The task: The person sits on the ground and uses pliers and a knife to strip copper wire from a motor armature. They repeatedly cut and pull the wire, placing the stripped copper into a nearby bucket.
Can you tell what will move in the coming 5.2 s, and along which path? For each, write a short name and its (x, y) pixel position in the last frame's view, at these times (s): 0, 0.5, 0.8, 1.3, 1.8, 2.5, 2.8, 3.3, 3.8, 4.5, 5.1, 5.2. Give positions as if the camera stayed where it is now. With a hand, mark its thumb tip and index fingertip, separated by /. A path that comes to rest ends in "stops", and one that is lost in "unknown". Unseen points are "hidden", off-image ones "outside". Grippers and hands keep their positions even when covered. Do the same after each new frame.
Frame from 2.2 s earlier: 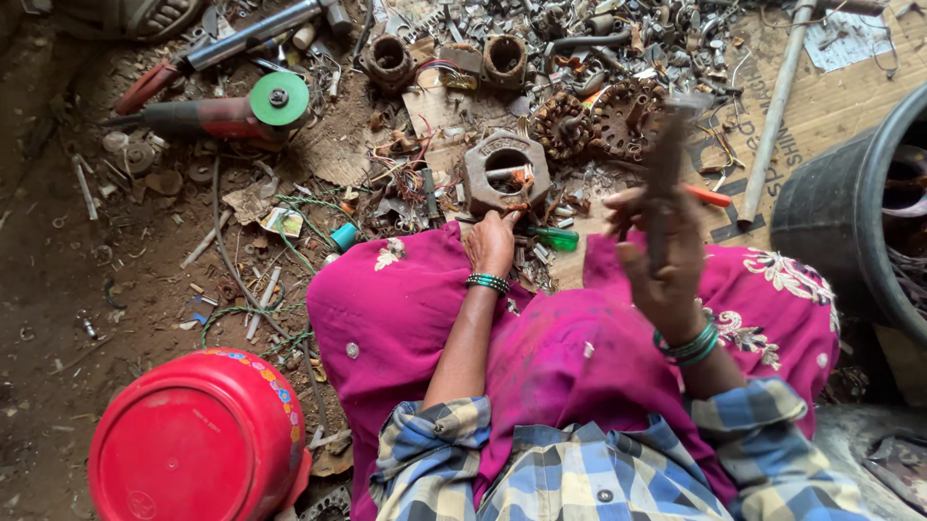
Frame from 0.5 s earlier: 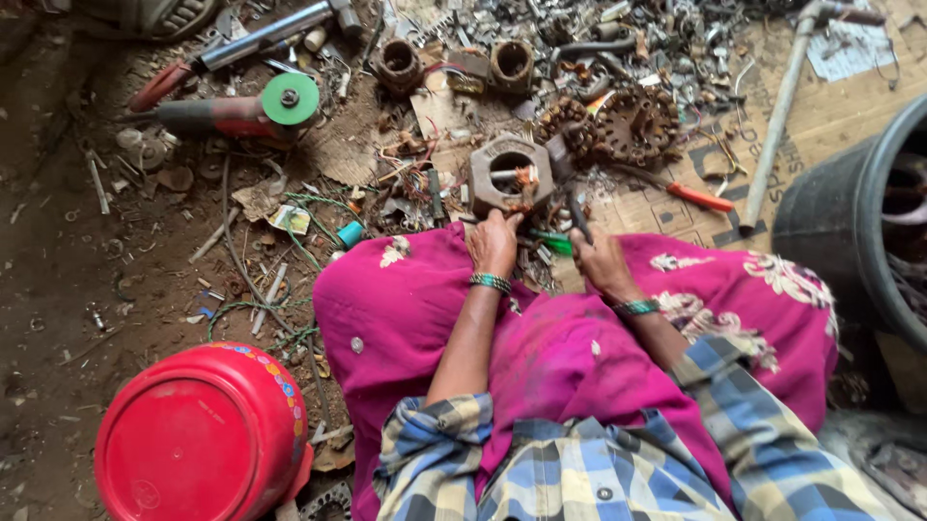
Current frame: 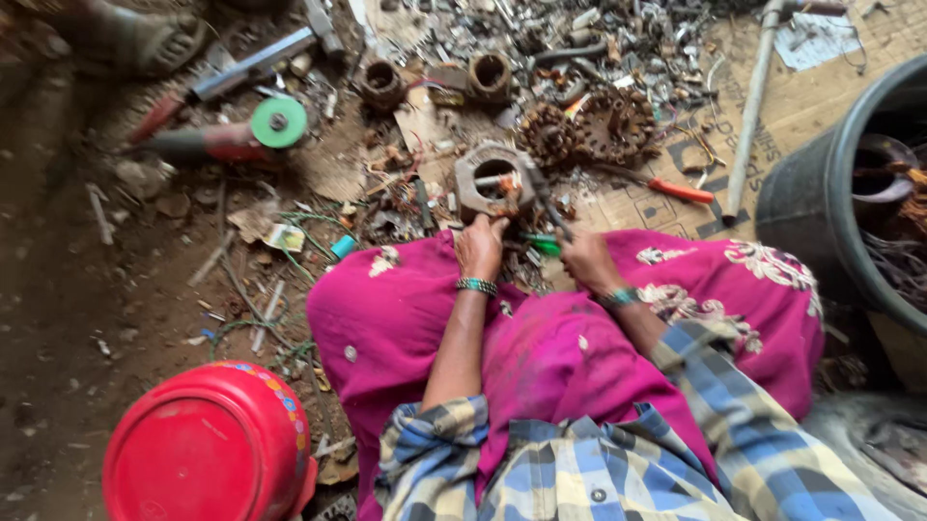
metal pliers: (545, 198) (557, 195) (578, 210) (573, 193) stops
copper wire bundle: (508, 187) (508, 191) (517, 203) (552, 211) (550, 212) (560, 215) (554, 214) (553, 222) (538, 201) (514, 215) (520, 217) (522, 215)
left hand: (506, 219)/(491, 227) (505, 220)/(492, 223) (514, 209)/(514, 208) (525, 215)/(529, 245) (536, 228)/(535, 217) (547, 234)/(541, 224) (540, 224)/(539, 217) (537, 223)/(535, 217) (538, 230)/(535, 224) (530, 229)/(527, 230) (521, 218)/(526, 214) (526, 221)/(530, 217)
right hand: (563, 231)/(559, 233) (569, 234)/(563, 246) (575, 242)/(577, 259) (584, 211)/(575, 195) (577, 209)/(564, 212) (559, 221)/(552, 222) (553, 225)/(546, 220) (574, 213)/(567, 208) (566, 221)/(561, 218) (548, 237)/(542, 232) (548, 233)/(544, 225) (551, 230)/(547, 216)

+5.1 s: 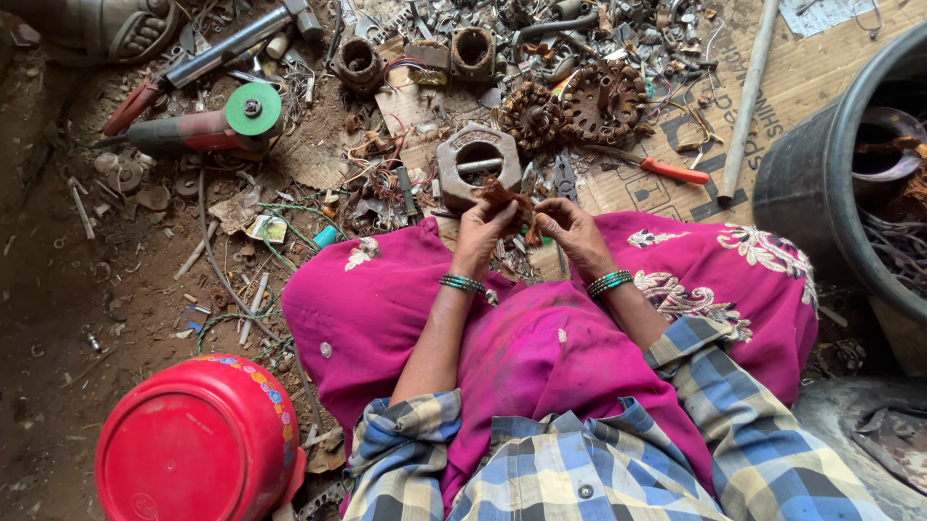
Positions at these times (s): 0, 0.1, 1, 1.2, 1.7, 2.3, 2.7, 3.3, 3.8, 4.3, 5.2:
copper wire bundle: (510, 203) (513, 201) (511, 204) (525, 200) (546, 187) (537, 179) (551, 197) (553, 186) (560, 198) (570, 186) (564, 200)
left hand: (511, 203)/(517, 199) (516, 207)/(522, 202) (512, 198)/(515, 194) (529, 205)/(533, 194) (545, 225)/(526, 197) (530, 196)/(531, 203) (540, 215)/(540, 222) (536, 210)/(531, 205) (531, 200)/(538, 214) (545, 215)/(547, 196) (533, 193)/(539, 214)
right hand: (540, 219)/(536, 210) (542, 216)/(539, 201) (546, 212)/(532, 227) (543, 217)/(538, 231) (553, 211)/(542, 216) (543, 210)/(536, 216) (551, 231)/(543, 224) (559, 202)/(553, 202) (552, 208)/(544, 214) (570, 192)/(552, 213) (549, 215)/(556, 233)

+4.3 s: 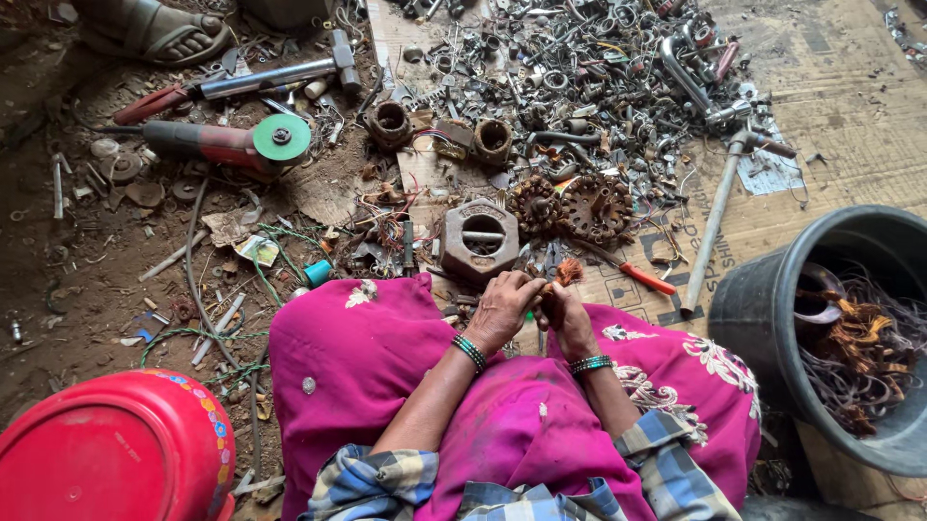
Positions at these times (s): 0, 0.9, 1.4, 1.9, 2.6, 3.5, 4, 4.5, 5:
copper wire bundle: (562, 276) (552, 287) (559, 285) (558, 281) (559, 276) (550, 280) (516, 260) (513, 253) (509, 257)
left hand: (537, 297)/(542, 280) (527, 275)/(528, 295) (538, 285)/(533, 286) (537, 287)/(532, 302) (542, 297)/(535, 276) (537, 292)/(527, 290) (526, 281)/(527, 290) (522, 274)/(522, 282) (517, 277)/(517, 286)
right hand: (559, 282)/(539, 296) (537, 298)/(539, 315) (546, 289)/(531, 304) (544, 291)/(536, 298) (549, 286)/(537, 295) (536, 298)/(532, 287) stops

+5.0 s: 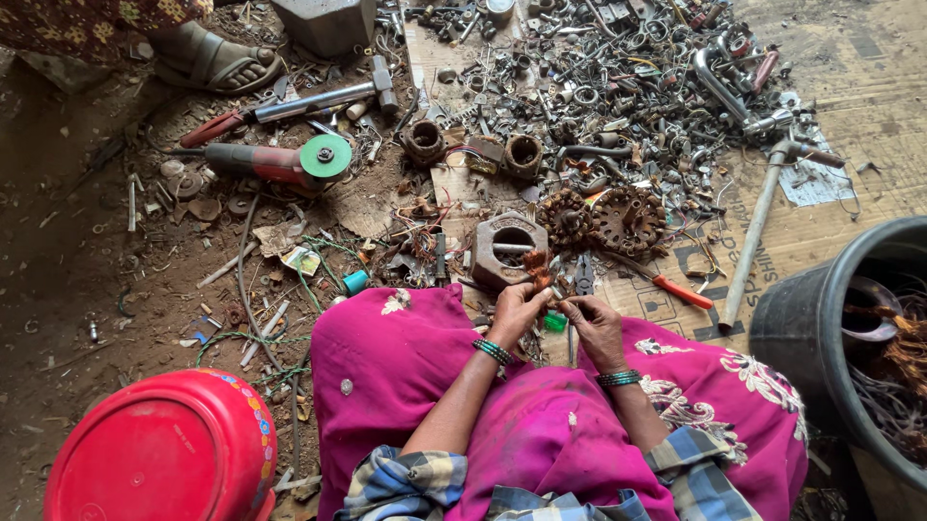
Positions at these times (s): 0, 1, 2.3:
left hand: (548, 291)/(548, 300) (561, 296)/(555, 298) (548, 282)/(543, 277)
right hand: (565, 306)/(564, 301) (584, 295)/(580, 294) (564, 299)/(558, 309)

